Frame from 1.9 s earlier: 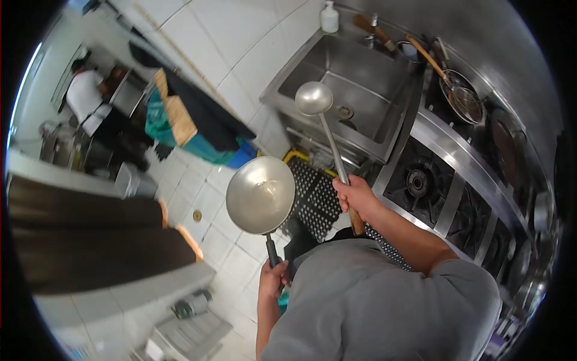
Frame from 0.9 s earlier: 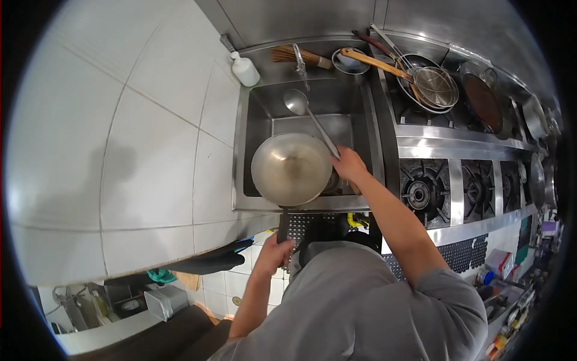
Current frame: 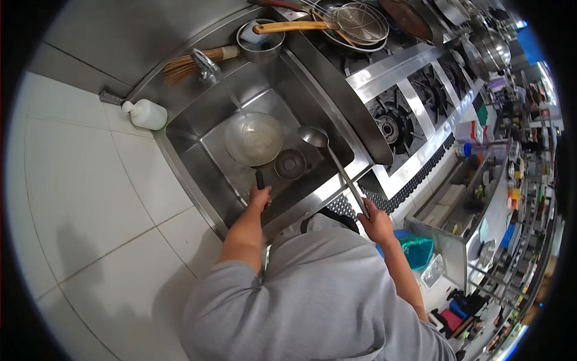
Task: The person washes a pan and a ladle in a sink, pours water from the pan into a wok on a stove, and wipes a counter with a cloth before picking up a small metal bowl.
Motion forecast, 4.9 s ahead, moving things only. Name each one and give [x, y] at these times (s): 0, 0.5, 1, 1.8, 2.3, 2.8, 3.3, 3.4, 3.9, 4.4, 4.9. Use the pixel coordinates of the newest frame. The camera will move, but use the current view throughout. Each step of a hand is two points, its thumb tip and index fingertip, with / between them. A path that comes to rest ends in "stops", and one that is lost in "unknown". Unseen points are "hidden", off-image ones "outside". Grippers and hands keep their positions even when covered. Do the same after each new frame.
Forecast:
silver frying pan with black handle: [254, 140] [250, 144] [252, 149] [255, 149] [258, 151] [258, 150] [257, 150] [258, 150] [255, 149] stops
left hand: [271, 188]/[267, 190] [259, 198]/[257, 200] [258, 204]/[257, 205] [261, 199]/[262, 200] [259, 208]/[259, 208] [259, 208]/[260, 207] [263, 211]/[262, 206] [266, 207]/[266, 203] [263, 204]/[265, 200] [263, 200]/[259, 197] [265, 197]/[262, 193]
right hand: [361, 216]/[366, 200] [354, 217]/[360, 212] [352, 220]/[357, 216] stops

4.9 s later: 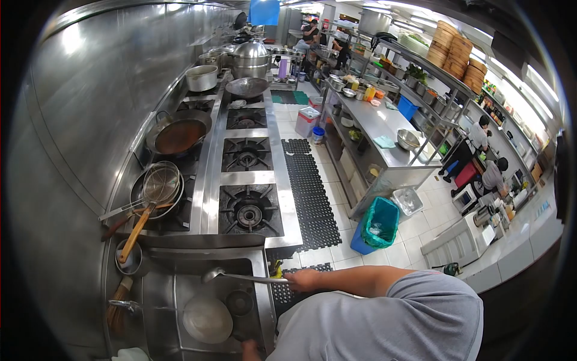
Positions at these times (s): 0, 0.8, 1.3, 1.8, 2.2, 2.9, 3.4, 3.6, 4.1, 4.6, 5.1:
silver frying pan with black handle: [208, 320] [208, 320] [209, 320] [208, 320] [208, 320] [210, 317] [206, 315] [200, 312] stops
left hand: [253, 335]/[250, 335] [254, 340]/[250, 340] [254, 341]/[247, 343] [252, 341]/[246, 343] [253, 341]/[248, 343] [253, 336]/[246, 342] [249, 333]/[247, 336] [245, 330]/[243, 333] stops

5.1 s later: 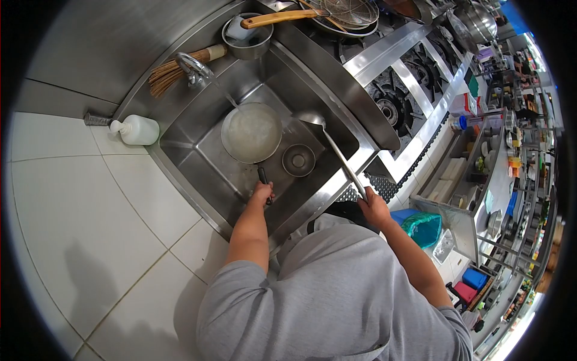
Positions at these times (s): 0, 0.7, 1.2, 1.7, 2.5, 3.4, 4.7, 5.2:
silver frying pan with black handle: [252, 134] [251, 134] [251, 134] [251, 134] [251, 134] [251, 134] [234, 150] [249, 170]
long metal ladle with wooden grip: [341, 157] [341, 157] [341, 156] [341, 156] [340, 155] [336, 155] [295, 91] [285, 93]
left hand: [270, 186]/[268, 184] [270, 185]/[268, 184] [271, 184]/[268, 183] [271, 184]/[268, 184] [270, 184]/[266, 186] [272, 177]/[271, 181] [266, 203]/[264, 212] [285, 230]/[282, 238]
right hand: [360, 200]/[366, 195] [360, 200]/[366, 195] [359, 200]/[365, 194] [358, 199]/[365, 195] [359, 199]/[365, 194] [358, 196]/[366, 193] [344, 133]/[339, 114] [339, 124]/[325, 100]

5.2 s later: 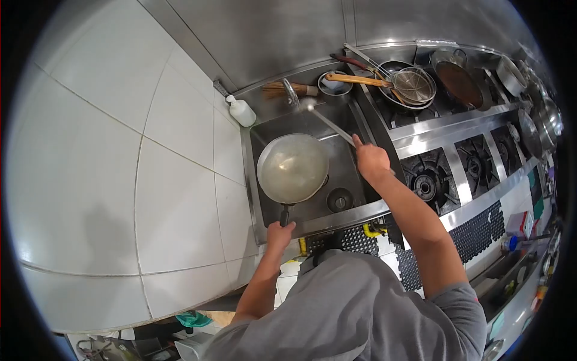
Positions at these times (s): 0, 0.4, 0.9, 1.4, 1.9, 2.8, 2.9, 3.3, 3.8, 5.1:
silver frying pan with black handle: [293, 169] [294, 183] [305, 196] [312, 201] [313, 200] [313, 202] [312, 202] [310, 203] [311, 205] [488, 261]
long metal ladle with wooden grip: [335, 128] [352, 143] [323, 117] [365, 175] [440, 213] [421, 208] stops
left hand: [292, 224]/[286, 231] [293, 240]/[287, 249] [303, 254]/[297, 259] [307, 258]/[301, 262] [305, 255]/[300, 263] [308, 255]/[300, 264] [308, 255]/[300, 263] [312, 260]/[304, 267] [307, 262]/[301, 268] [441, 316]/[439, 315]
right hand: [359, 158]/[356, 139] [373, 172]/[374, 157] [350, 142]/[345, 126] [382, 204]/[382, 192] [442, 252]/[437, 247] [345, 249]/[344, 248] [334, 233]/[333, 235] [331, 224]/[330, 226] [332, 224]/[331, 228] [476, 286]/[470, 289]

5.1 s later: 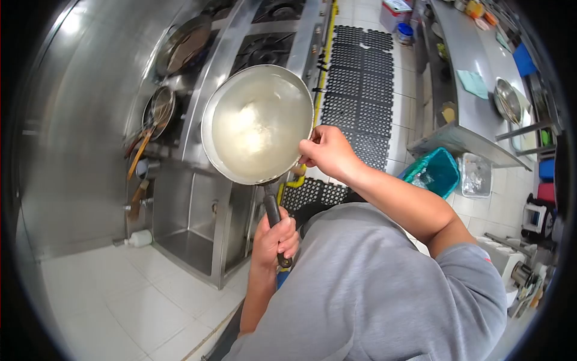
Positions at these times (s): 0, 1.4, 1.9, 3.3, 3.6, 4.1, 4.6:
silver frying pan with black handle: [258, 125] outside outside outside outside outside outside
left hand: [286, 219]/[285, 220] outside outside outside outside outside outside
right hand: [301, 144]/[308, 150] outside outside [402, 1]/[405, 1] [401, 3]/[404, 4] stops

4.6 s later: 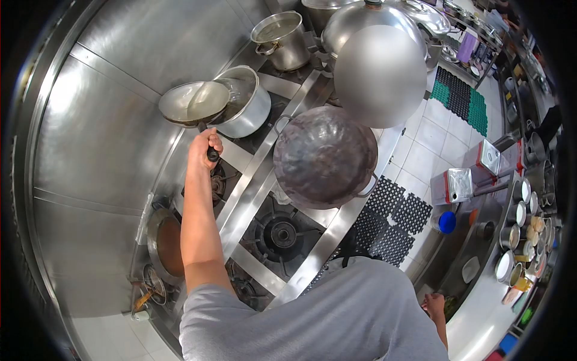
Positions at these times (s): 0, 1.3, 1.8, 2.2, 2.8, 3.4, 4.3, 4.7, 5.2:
silver frying pan with black handle: [195, 104] [183, 97] [205, 169] [289, 302] [232, 344] [230, 341] [223, 312] [220, 315] [216, 321]
left hand: [213, 128]/[210, 134] [211, 122]/[210, 127] [237, 231]/[237, 242] [305, 343]/[303, 342] outside outside [262, 337]/[269, 333] [237, 352]/[237, 349] [238, 360]/[237, 359]
right hand: [426, 294]/[425, 299] [407, 316]/[405, 322] [415, 309]/[414, 316] [406, 301]/[409, 305] [381, 313]/[385, 312] [338, 329]/[345, 326] [309, 313]/[315, 312] [260, 334]/[265, 334] [257, 344]/[262, 344]

